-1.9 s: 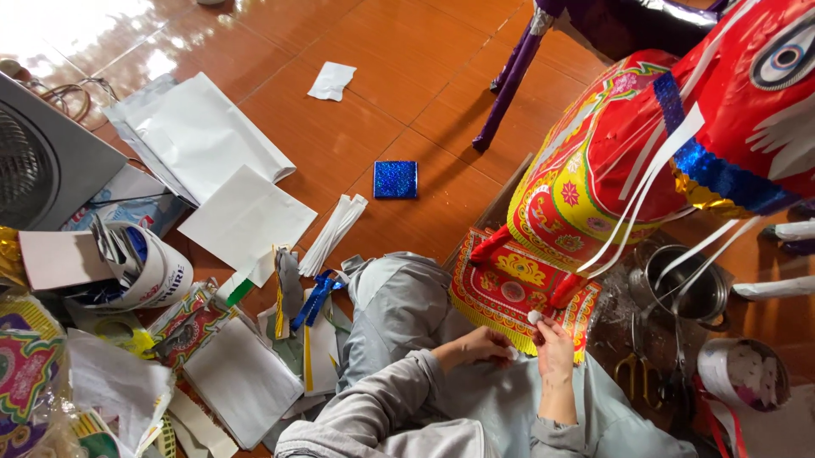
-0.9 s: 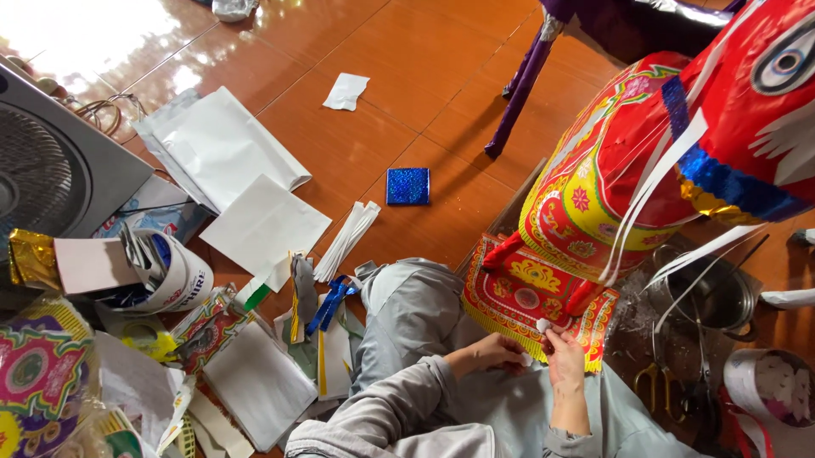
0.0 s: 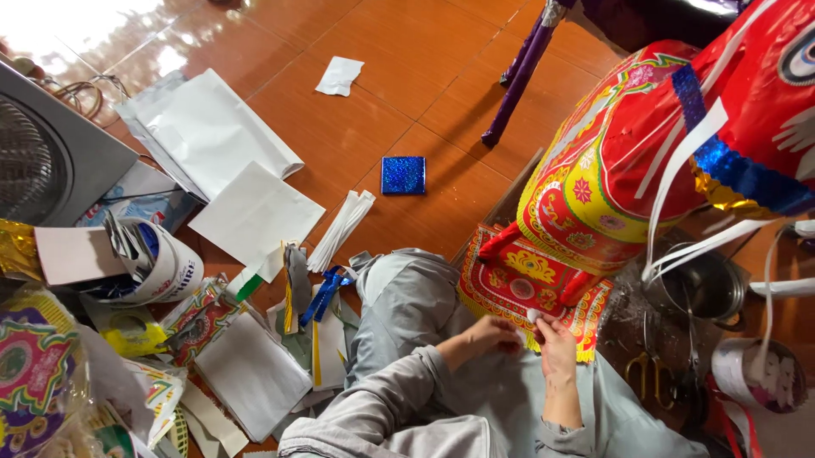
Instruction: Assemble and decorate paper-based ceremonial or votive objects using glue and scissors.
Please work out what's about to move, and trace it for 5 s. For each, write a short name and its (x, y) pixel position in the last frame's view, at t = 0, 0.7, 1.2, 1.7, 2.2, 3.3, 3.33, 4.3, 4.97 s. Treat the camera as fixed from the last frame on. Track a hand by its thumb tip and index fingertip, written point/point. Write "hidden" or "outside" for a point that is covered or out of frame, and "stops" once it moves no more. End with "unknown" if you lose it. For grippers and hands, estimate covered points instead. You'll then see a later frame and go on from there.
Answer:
small white paper circle: hidden (506, 278) (502, 267) (493, 265) (492, 260) (505, 285) (507, 283) (496, 282) hidden
small white paper circle: (534, 316) (526, 286) (521, 273) hidden hidden hidden hidden hidden hidden
left hand: (522, 336)/(524, 335) (500, 278)/(506, 273) (493, 266)/(501, 261) (488, 266)/(494, 256) (487, 262)/(494, 254) (499, 284)/(503, 275) (500, 285)/(505, 277) (493, 283)/(498, 276) (494, 220)/(501, 204)
right hand: (540, 319)/(540, 313) (534, 292)/(529, 283) (534, 281)/(527, 273) (507, 269)/(506, 255) (510, 273)/(507, 264) (533, 290)/(533, 282) (531, 289)/(532, 280) (527, 296)/(526, 287) (598, 312)/(597, 307)

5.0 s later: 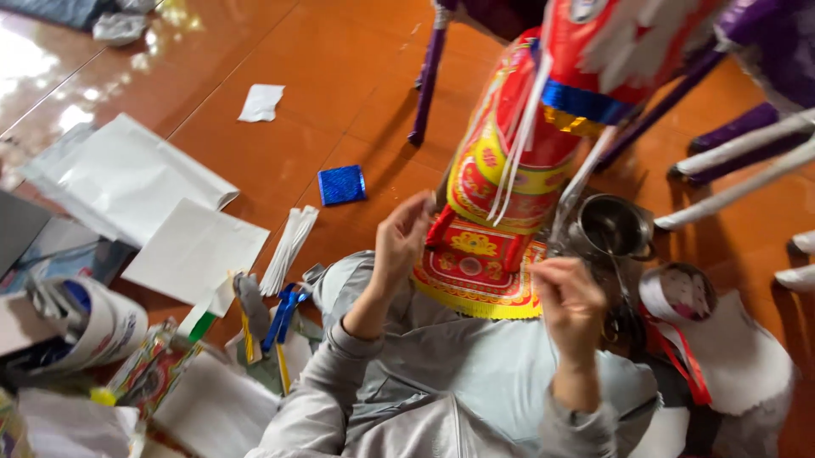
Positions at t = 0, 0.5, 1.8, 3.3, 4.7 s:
left hand: (427, 213)/(431, 196) (530, 125)/(538, 64) (540, 126)/(547, 65) (446, 256)/(450, 244) (477, 300)/(481, 297)
right hand: (534, 274)/(532, 270) (663, 113)/(675, 106) (647, 115)/(662, 111) (563, 243)/(579, 228) (633, 421)/(666, 423)

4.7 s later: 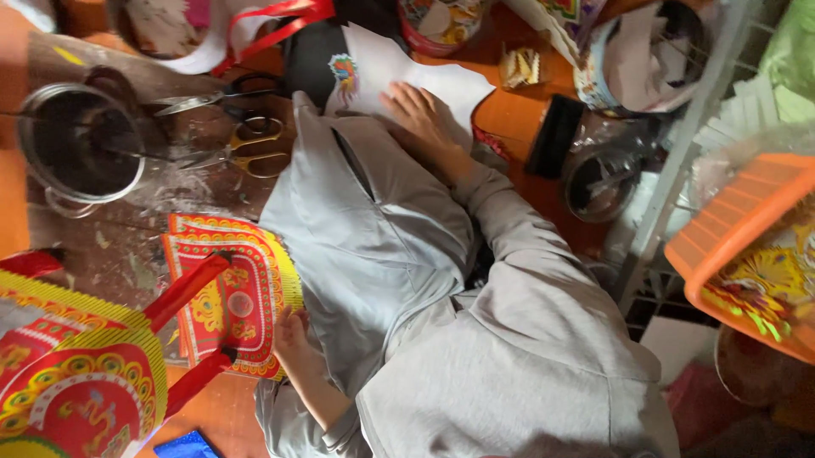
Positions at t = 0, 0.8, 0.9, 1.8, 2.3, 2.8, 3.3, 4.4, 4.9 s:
red paper horse: (64, 375) (64, 375) (64, 375) (64, 375) (64, 375) (109, 358) (44, 397) outside outside
white scalloped paper sheet with colorful motif: (407, 87) (377, 105) (381, 109) (462, 111) (458, 125) (454, 142) stops
left hand: (295, 318)/(292, 307) (290, 312)/(284, 300) (295, 310)/(288, 296) (283, 351)/(275, 343) (271, 416)/(250, 417) (264, 393)/(231, 408) (209, 424)/(200, 434) (309, 331)/(292, 319) (309, 328)/(297, 316)
right hand: (388, 130)/(382, 97) (423, 117)/(423, 104) (428, 117)/(428, 110) (404, 117)/(403, 115) (263, 276)/(254, 259) (272, 326)/(240, 316) (239, 342)/(205, 327) outside outside

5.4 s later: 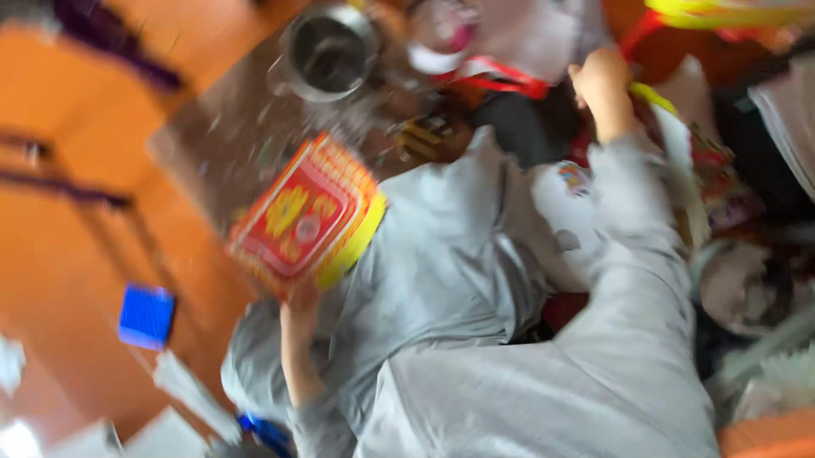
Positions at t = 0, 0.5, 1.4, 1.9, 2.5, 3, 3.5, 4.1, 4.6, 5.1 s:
purple paper horse: (64, 190) (64, 190) (64, 190) (64, 190) outside outside (158, 199) (182, 189) (175, 275) (175, 275)
stack of red and yellow decorative sheets: (306, 220) (329, 220) (319, 233) (316, 234) (284, 244) stops
left hand: (315, 287)/(307, 275) (289, 278)/(282, 278) (289, 283)/(274, 277) (270, 292)/(239, 294) outside outside (131, 317)/(101, 322) (188, 312)/(160, 321) (205, 416)/(189, 425) outside
right hand: (569, 71)/(587, 77) (370, 178)/(383, 167) (354, 206)/(337, 172) (300, 266)/(286, 244) (300, 273)/(288, 243) (295, 262)/(280, 232) (279, 208)/(280, 185) (284, 195)/(287, 192) (314, 262)/(315, 261) (306, 255)/(314, 260)

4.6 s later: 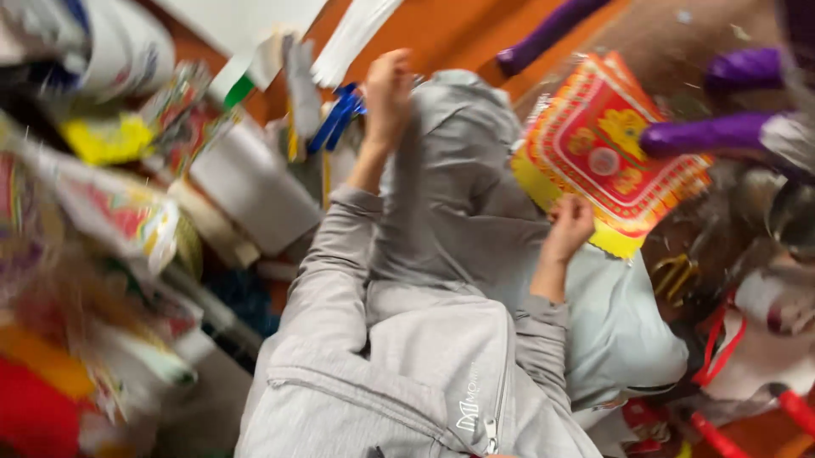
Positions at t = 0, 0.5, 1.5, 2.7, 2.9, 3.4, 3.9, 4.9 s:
yellow notched paper strip: hidden hidden hidden hidden hidden (323, 134) (303, 134) (533, 217)
blue foil strips: (337, 117) (337, 117) (337, 117) (344, 105) (346, 106) (337, 117) (334, 137) (334, 137)
left hand: (414, 70)/(406, 50) (281, 123)/(279, 124) (335, 115)/(329, 113) (328, 110)/(315, 109) (329, 110)/(322, 109) (327, 112)/(321, 114) (282, 100)/(276, 103) (530, 182)/(533, 184)
right hand: (568, 192)/(569, 193) (566, 175)/(559, 184) (548, 182)/(549, 184) (547, 181)/(544, 184) (546, 181)/(544, 184) (546, 182)/(544, 184) (546, 186)/(543, 188) (616, 211)/(616, 211)

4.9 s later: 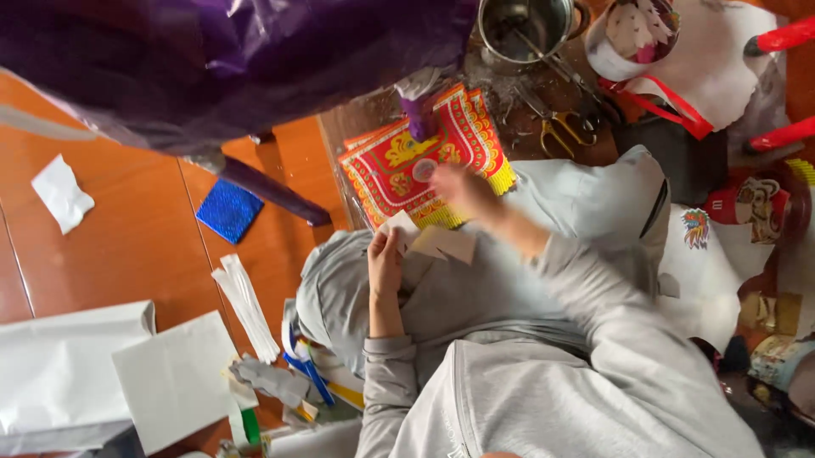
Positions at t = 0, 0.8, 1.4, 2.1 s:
yellow notched paper strip: (430, 238) (429, 239) (367, 225) (369, 244)
wooden glue applicator stick: (554, 66) (537, 85) (403, 239) (402, 240)
left hand: (397, 230)/(402, 226) (391, 230)/(393, 218) (362, 236)/(343, 205) (353, 248)/(326, 213)
right hand: (438, 185)/(440, 182) (566, 131)/(551, 133) (463, 253)/(451, 242) (459, 252)/(444, 241)

